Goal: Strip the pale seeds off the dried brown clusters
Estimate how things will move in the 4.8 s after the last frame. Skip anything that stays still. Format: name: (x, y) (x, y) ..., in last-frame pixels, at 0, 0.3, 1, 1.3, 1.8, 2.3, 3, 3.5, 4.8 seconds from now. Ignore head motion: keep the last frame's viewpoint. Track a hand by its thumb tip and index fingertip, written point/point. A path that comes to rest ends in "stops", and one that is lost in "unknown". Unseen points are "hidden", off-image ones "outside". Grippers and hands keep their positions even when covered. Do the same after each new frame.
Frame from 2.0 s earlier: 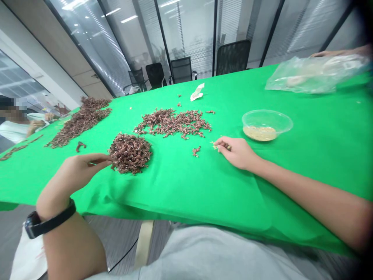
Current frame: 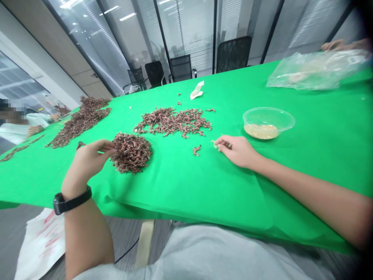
left hand: (116, 150)/(114, 149) (116, 151)/(112, 150) (114, 153)/(109, 153) (116, 162)/(110, 157) (118, 163)/(114, 159) (116, 162)/(113, 159) (112, 160)/(110, 162) (114, 158)/(111, 160) (201, 149)/(200, 146)
right hand: (219, 146)/(216, 147) (219, 146)/(216, 146) (219, 146)/(215, 147) (219, 146)/(216, 147) (218, 146)/(215, 146) (219, 146)/(215, 146) (219, 147)/(215, 147) (218, 146)/(215, 147) (226, 142)/(226, 145)

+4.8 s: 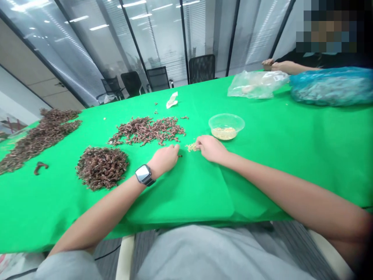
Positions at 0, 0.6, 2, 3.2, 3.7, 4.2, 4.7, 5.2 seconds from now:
small dried brown seed cluster: hidden (181, 153) (187, 148) stops
left hand: (177, 155)/(176, 153) (183, 153)/(181, 155) (187, 149)/(188, 150) (181, 142)/(180, 145) (183, 144)/(178, 146) (189, 150)/(190, 151) stops
right hand: (198, 146)/(198, 149) (193, 144)/(195, 141) (187, 148)/(188, 147) (190, 147)/(190, 150) (189, 147)/(189, 150) (191, 144)/(191, 147) (192, 148)/(192, 151) (192, 148)/(192, 151)

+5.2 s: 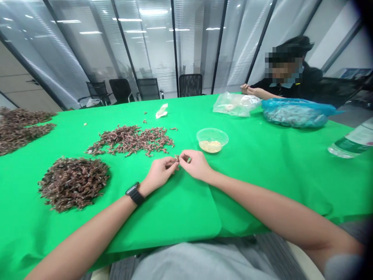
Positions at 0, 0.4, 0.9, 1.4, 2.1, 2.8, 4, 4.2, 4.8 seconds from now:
right hand: (181, 161)/(181, 164) (180, 161)/(179, 163) (180, 160)/(175, 156) (181, 161)/(176, 159) (180, 160)/(180, 162) stops

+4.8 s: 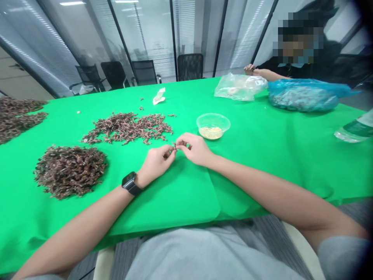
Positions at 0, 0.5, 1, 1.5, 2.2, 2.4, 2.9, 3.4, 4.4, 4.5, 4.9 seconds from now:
left hand: (175, 153)/(175, 154) (176, 153)/(175, 155) (175, 151)/(175, 153) (174, 148)/(177, 148) (173, 147)/(174, 150) (174, 149)/(174, 151) (173, 150)/(175, 147) (173, 149)/(173, 145) stops

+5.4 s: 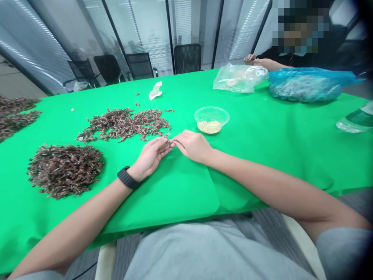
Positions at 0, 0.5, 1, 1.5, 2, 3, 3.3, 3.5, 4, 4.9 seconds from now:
left hand: (167, 139)/(167, 141) (169, 139)/(168, 140) (170, 140)/(166, 139) (171, 139)/(170, 147) (168, 141)/(169, 153) (172, 148)/(169, 159) (172, 149)/(169, 160) (172, 150)/(169, 160) (173, 150)/(169, 159) (173, 152)/(167, 158)

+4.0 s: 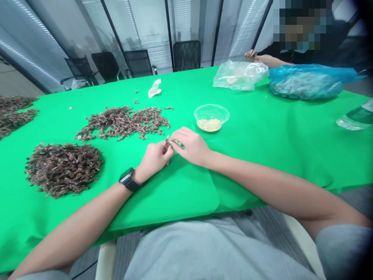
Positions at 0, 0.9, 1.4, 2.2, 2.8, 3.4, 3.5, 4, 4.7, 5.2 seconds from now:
left hand: (172, 148)/(168, 157) (172, 150)/(166, 157) (172, 150)/(168, 152) (174, 149)/(174, 152) (175, 150)/(174, 153) (175, 150)/(175, 151) (175, 150)/(175, 151) (172, 150)/(170, 148) (175, 151)/(174, 153) (174, 150)/(172, 150)

